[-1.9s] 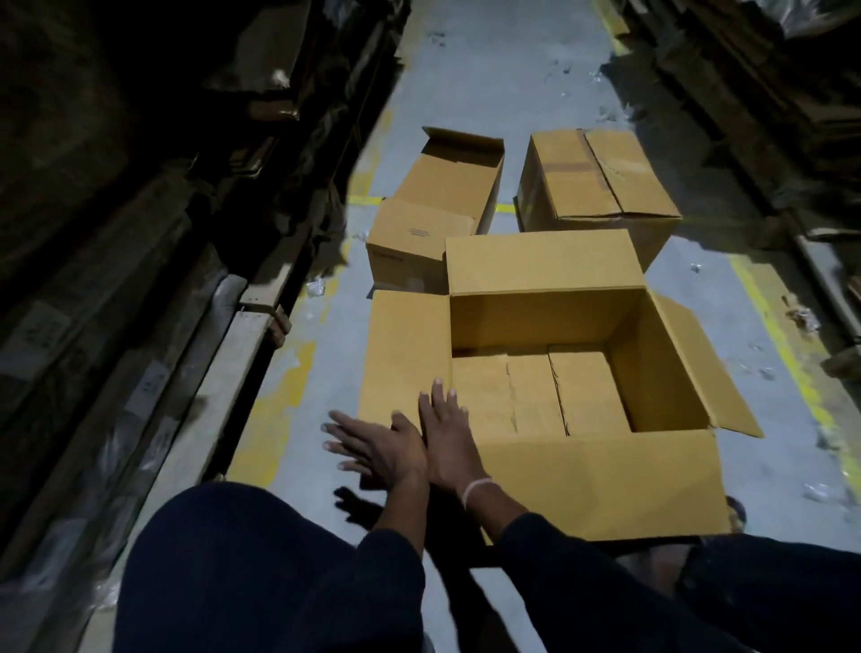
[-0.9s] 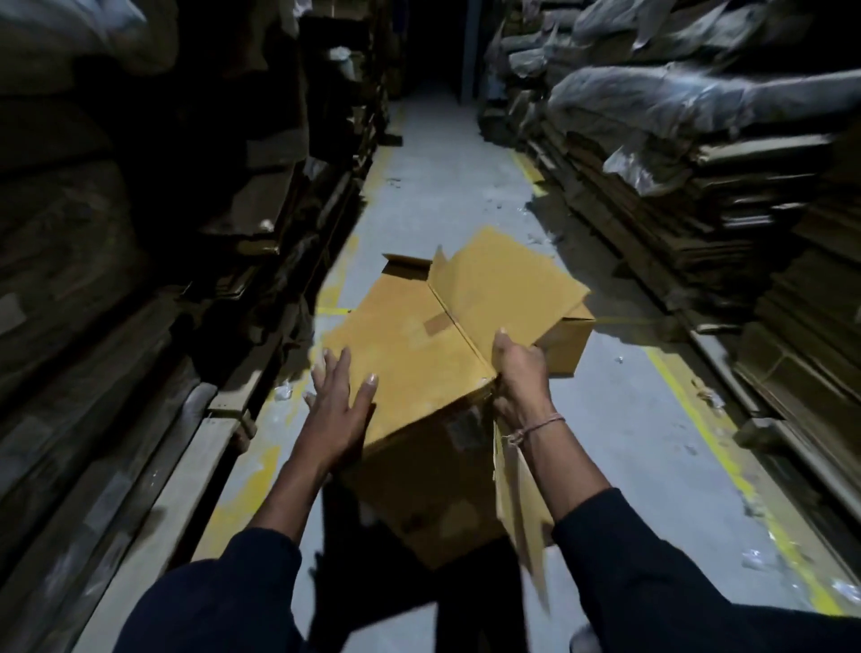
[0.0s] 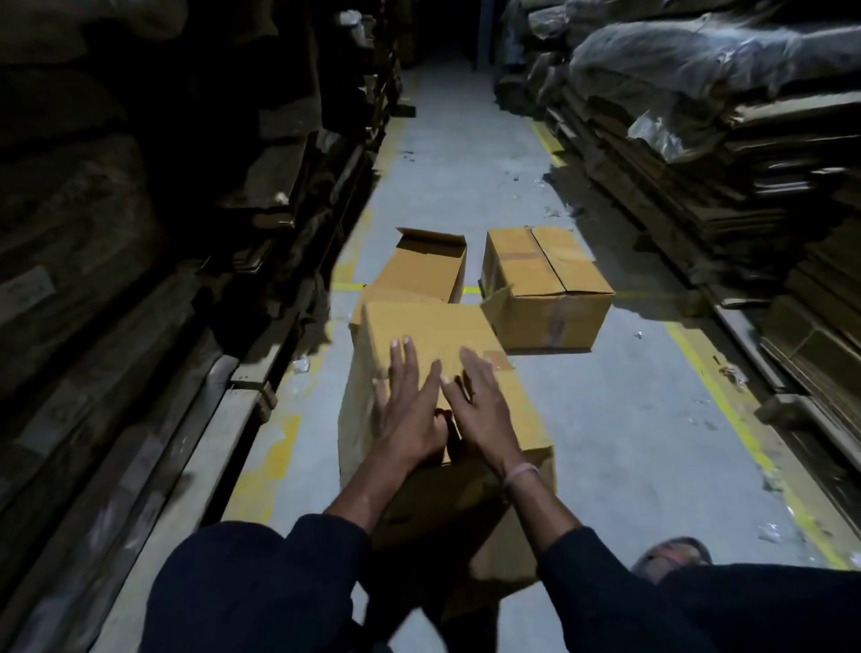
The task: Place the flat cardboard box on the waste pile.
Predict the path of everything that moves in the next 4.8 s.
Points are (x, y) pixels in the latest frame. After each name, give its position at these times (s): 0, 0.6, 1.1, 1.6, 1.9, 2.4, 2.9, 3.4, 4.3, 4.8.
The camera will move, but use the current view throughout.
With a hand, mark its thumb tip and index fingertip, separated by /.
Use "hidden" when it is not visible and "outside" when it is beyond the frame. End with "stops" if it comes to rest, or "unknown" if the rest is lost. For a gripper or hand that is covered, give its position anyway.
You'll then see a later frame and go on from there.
large brown cardboard box: (441, 431) (485, 433) (492, 443) (513, 456) (530, 475) (541, 476) (477, 445) (457, 436) (456, 426) (457, 426)
left hand: (440, 410)/(433, 352) (525, 434)/(466, 391) (527, 443)/(492, 399) (542, 510)/(529, 447) (529, 504)/(512, 456) (529, 479)/(461, 466) (476, 462)/(437, 437) (478, 496)/(465, 458) (480, 458)/(470, 437) (480, 455)/(483, 452)
right hand: (442, 379)/(461, 349) (496, 372)/(511, 344) (538, 391)/(548, 363) (618, 429)/(616, 403) (635, 441)/(625, 435) (623, 460)/(647, 451) (514, 467)/(546, 483) (493, 495)/(533, 466) (482, 473)/(497, 426) (483, 477)/(490, 428)

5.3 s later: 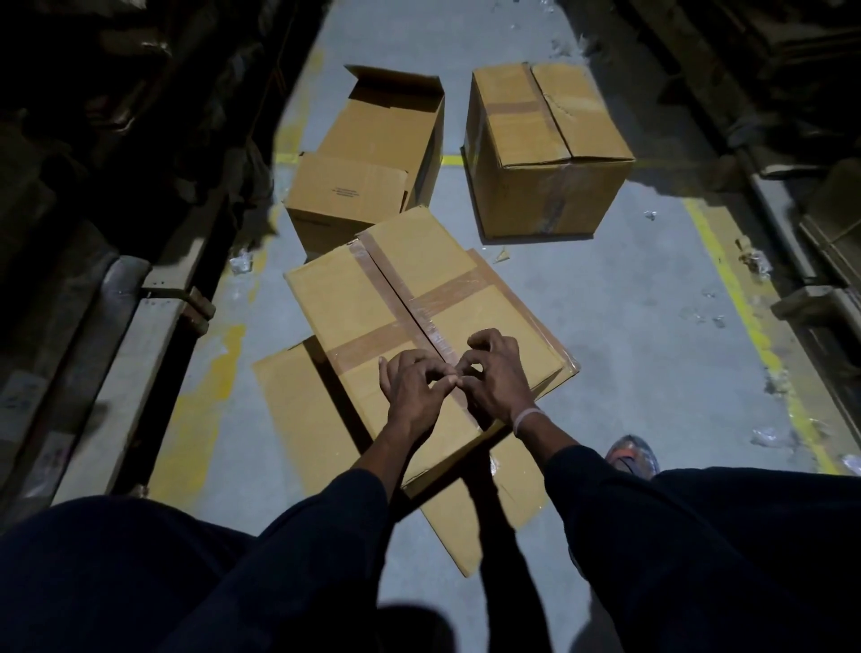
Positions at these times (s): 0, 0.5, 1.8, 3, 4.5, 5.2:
strip of clear packing tape: (453, 370) (474, 409) (533, 515) (548, 569) (524, 521) (492, 483)
left hand: (455, 375)/(453, 378) (445, 389)/(456, 360) (473, 434)/(482, 395) (474, 401)/(478, 402) (489, 391)/(492, 388) (472, 382)/(471, 381)
right hand: (454, 377)/(460, 376) (483, 405)/(483, 405) (550, 496)/(552, 497) (498, 412)/(482, 407) (497, 394)/(522, 378) (486, 384)/(488, 374)

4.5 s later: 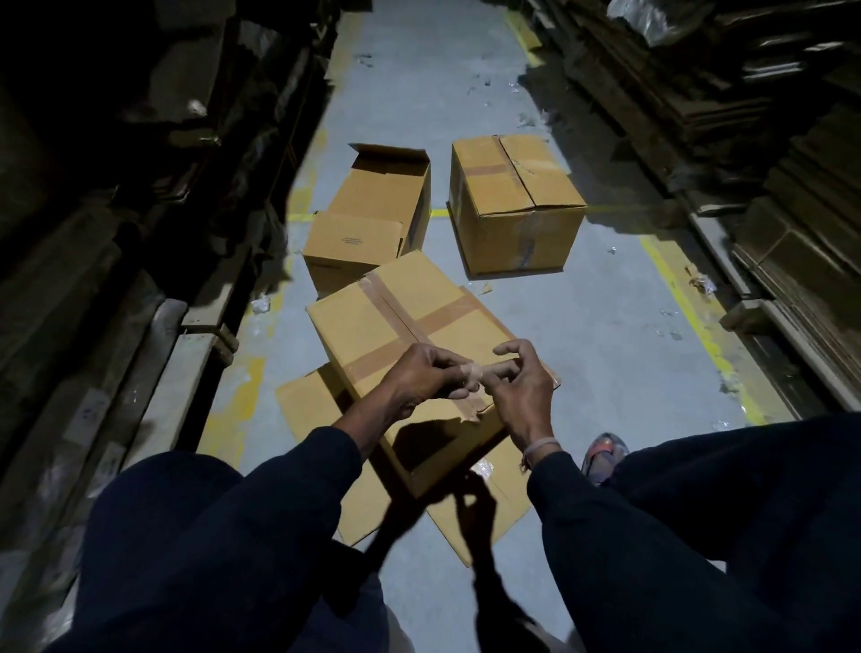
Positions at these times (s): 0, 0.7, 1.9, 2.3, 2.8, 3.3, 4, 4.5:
strip of clear packing tape: (475, 386) (464, 366) (634, 302) (609, 307) hidden hidden hidden hidden
left hand: (470, 370)/(473, 370) (457, 364)/(457, 366) (463, 428)/(466, 388) (461, 429)/(465, 387) (461, 429)/(465, 388) (459, 448)/(450, 382) (451, 432)/(437, 379) (402, 436)/(385, 384)
right hand: (476, 373)/(493, 360) (467, 365)/(468, 358) (626, 308)/(632, 291) (602, 311)/(604, 309) (610, 305)/(600, 283) (506, 366)/(510, 352) (471, 400)/(497, 359) (446, 427)/(482, 357)

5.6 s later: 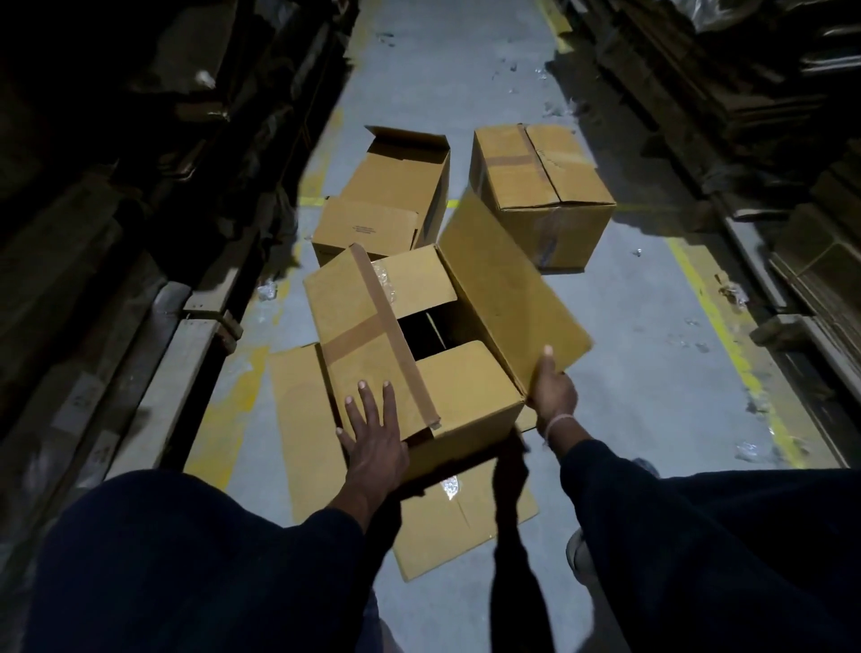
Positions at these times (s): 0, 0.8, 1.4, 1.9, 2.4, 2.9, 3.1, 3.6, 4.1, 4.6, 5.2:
large brown cardboard box: (424, 350) (410, 367) (401, 370) (404, 363) (402, 381) (400, 384) (429, 381) (499, 391) (514, 389) (529, 397) (507, 394)
left hand: (401, 444)/(382, 387) (363, 424)/(342, 409) (346, 462)/(303, 499) (353, 434)/(336, 417) (351, 439)/(331, 422) (362, 444)/(340, 414) (404, 429)/(388, 387) (431, 443)/(415, 396) (435, 431)/(418, 384) (451, 455)/(400, 407) (363, 467)/(358, 478)
right hand: (547, 350)/(530, 383) (508, 390)/(514, 393) (444, 413)/(445, 371) (359, 402)/(357, 371) (403, 441)/(400, 405) (423, 460)/(415, 455) (479, 447)/(479, 445) (455, 441)/(461, 423) (507, 448)/(491, 438) (489, 394)/(485, 398) (371, 447)/(378, 430)

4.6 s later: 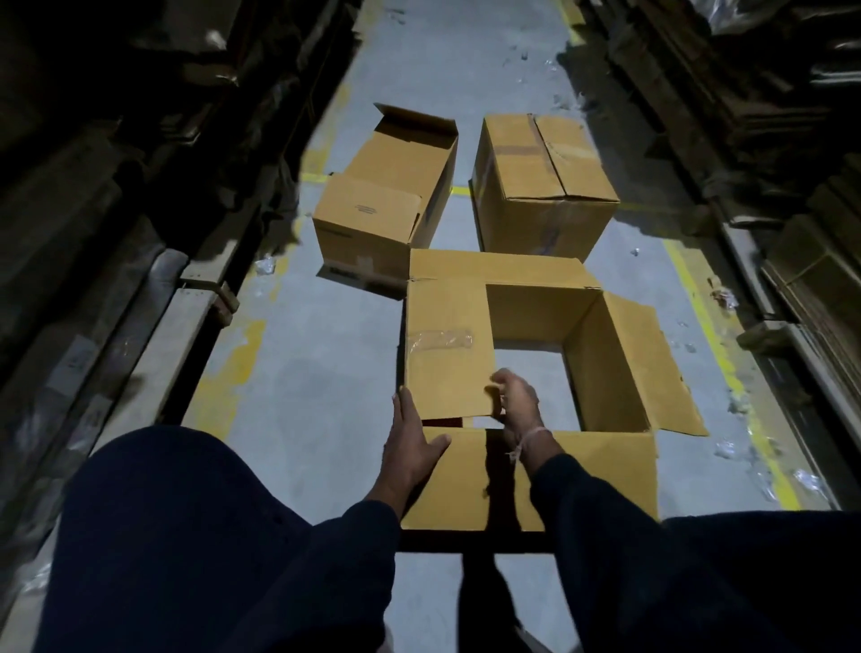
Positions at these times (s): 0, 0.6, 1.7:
large brown cardboard box: (527, 384) (505, 380) (502, 380)
left hand: (448, 435)/(400, 386) (360, 443)/(354, 454) (385, 399)/(394, 410)
right hand: (490, 378)/(485, 383) (370, 423)/(377, 408) (403, 433)/(410, 390)

